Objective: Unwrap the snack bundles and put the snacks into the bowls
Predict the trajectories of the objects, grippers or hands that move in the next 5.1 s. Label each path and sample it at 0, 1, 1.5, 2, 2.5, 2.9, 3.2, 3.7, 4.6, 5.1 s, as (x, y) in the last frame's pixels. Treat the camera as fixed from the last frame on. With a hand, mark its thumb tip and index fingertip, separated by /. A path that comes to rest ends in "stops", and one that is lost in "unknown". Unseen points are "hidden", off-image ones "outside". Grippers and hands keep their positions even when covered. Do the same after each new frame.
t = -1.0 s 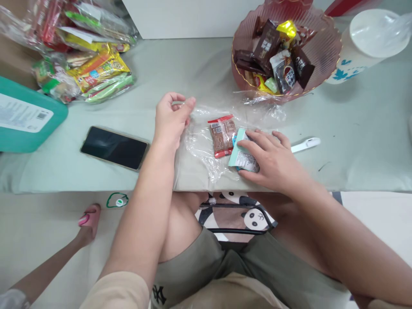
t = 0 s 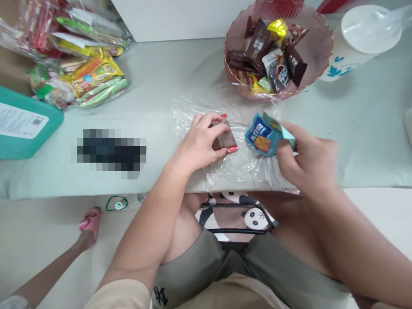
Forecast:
red-edged brown snack packet: (224, 136) (226, 139) (216, 130) (231, 133) (237, 129) (311, 51) (265, 62) (263, 85) stops
teal and blue snack packets: (267, 135) (268, 123) (266, 125) (264, 128) (245, 126) (324, 45) (297, 42) (283, 57) stops
clear plastic wrap: (225, 148) (225, 148) (225, 148) (225, 148) (225, 148) (225, 148) (225, 148) (225, 148) (219, 139) (220, 145)
left hand: (227, 149)/(230, 134) (222, 124)/(208, 122) (208, 100)/(201, 117) (216, 100)/(212, 123) (217, 99)/(213, 113) (195, 96)/(198, 101) (199, 97)/(200, 100) (198, 102)/(199, 103) (195, 95)/(187, 108) (177, 81)/(176, 98)
right hand: (282, 144)/(270, 129) (284, 126)/(274, 119) unknown

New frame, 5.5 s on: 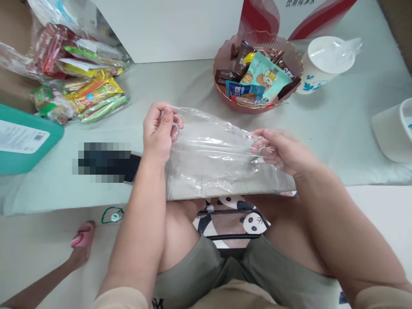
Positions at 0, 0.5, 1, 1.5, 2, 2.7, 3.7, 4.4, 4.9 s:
clear plastic wrap: (216, 150) (216, 146) (211, 174) (216, 168) (220, 156) (222, 173) (206, 157) (209, 152) (215, 162)
left hand: (170, 102)/(173, 114) (176, 104)/(174, 118) (190, 131)/(204, 135) (207, 128)/(199, 138) (178, 103)/(179, 118) (218, 153)/(225, 129) (172, 95)/(170, 111) (171, 101)/(169, 108) (194, 110)/(187, 117)
right hand: (252, 134)/(252, 144) (257, 125)/(253, 131) (237, 165)/(234, 174) (242, 153)/(238, 161) (264, 127)/(265, 134) (245, 137)/(241, 143) (242, 144)/(240, 138) (239, 149)/(240, 137) (253, 142)/(251, 137)

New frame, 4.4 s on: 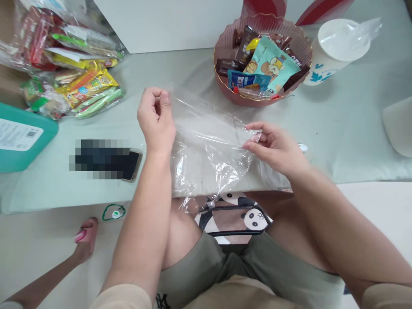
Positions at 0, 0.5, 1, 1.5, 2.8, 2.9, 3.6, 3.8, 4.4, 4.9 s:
clear plastic wrap: (209, 148) (216, 159) (231, 179) (226, 172) (232, 198) (233, 198) (231, 158) (231, 135) (240, 114) (252, 119)
left hand: (167, 92)/(167, 101) (194, 102)/(186, 110) (246, 132)/(226, 135) (211, 105)/(204, 112) (238, 149)/(223, 147) (238, 148)/(222, 145) (163, 79)/(157, 96) (188, 95)/(179, 99) (195, 99)/(180, 106) (185, 108)/(155, 95)
right hand: (241, 145)/(242, 132) (257, 137)/(254, 132) (243, 142)/(247, 153) (251, 137)/(253, 148) (236, 151)/(240, 160) (236, 150)/(239, 160) (268, 122)/(265, 136) (299, 106)/(285, 123) (300, 101)/(296, 108) (321, 119)/(344, 110)

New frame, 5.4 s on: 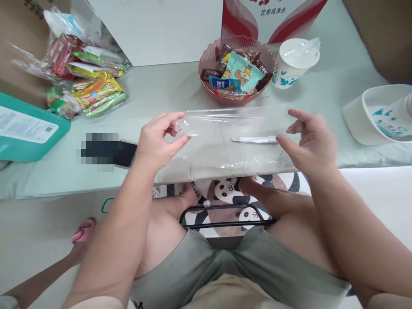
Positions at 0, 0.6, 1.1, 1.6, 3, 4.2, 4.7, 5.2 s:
clear plastic wrap: (232, 133) (234, 128) (237, 130) (238, 135) (217, 139) (246, 172) (238, 161) (228, 138)
left hand: (191, 138)/(185, 118) (179, 104)/(180, 115) (206, 131)/(199, 128) (189, 118)/(188, 130) (192, 123)/(182, 109) (250, 180)/(242, 191) (233, 159)/(241, 149) (221, 133)/(229, 130)

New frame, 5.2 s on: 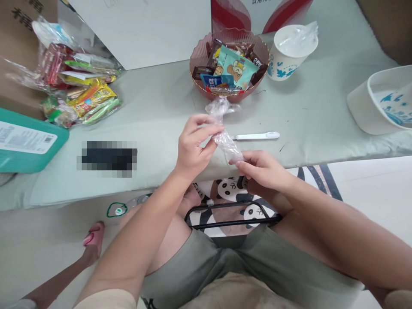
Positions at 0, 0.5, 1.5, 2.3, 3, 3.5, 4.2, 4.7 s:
clear plastic wrap: (223, 137) (219, 128) (245, 150) (254, 155) (261, 140) (261, 140) (236, 129) (330, 3)
left hand: (216, 133)/(224, 130) (206, 131)/(207, 120) (241, 141)/(246, 144) (252, 146)/(251, 148) (245, 151)/(246, 154) (264, 153)/(257, 152) (247, 126)/(239, 123) (324, 17)/(326, 1)
right hand: (231, 165)/(238, 174) (262, 130)/(254, 135) (243, 154)/(247, 150) (259, 146)/(258, 148) (279, 120)/(277, 128) (271, 130)/(273, 132) (254, 141)/(243, 140) (293, 89)/(282, 97)

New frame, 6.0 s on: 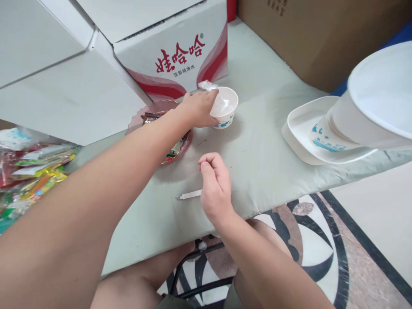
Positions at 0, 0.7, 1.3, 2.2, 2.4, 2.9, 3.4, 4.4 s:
clear plastic wrap: (216, 97) (227, 102) (244, 112) (272, 60) (274, 44) (281, 35) (281, 35) hidden
white paper cup with blue leaf print: (224, 108) (224, 108) (250, 112) (264, 66) (270, 52) (280, 43) (280, 43) hidden
left hand: (217, 124)/(217, 99) (220, 120)/(222, 98) (240, 128)/(246, 111) (262, 73)/(267, 72) (268, 68)/(271, 58) (307, 90)/(350, 58) (257, 154)/(227, 171) (32, 242)/(42, 256)
right hand: (204, 163)/(199, 168) (201, 163)/(197, 170) (244, 133)/(247, 119) (269, 127)/(271, 126) (271, 130)/(273, 131) (268, 132)/(267, 130) (244, 145)/(245, 145) (68, 216)/(65, 211)

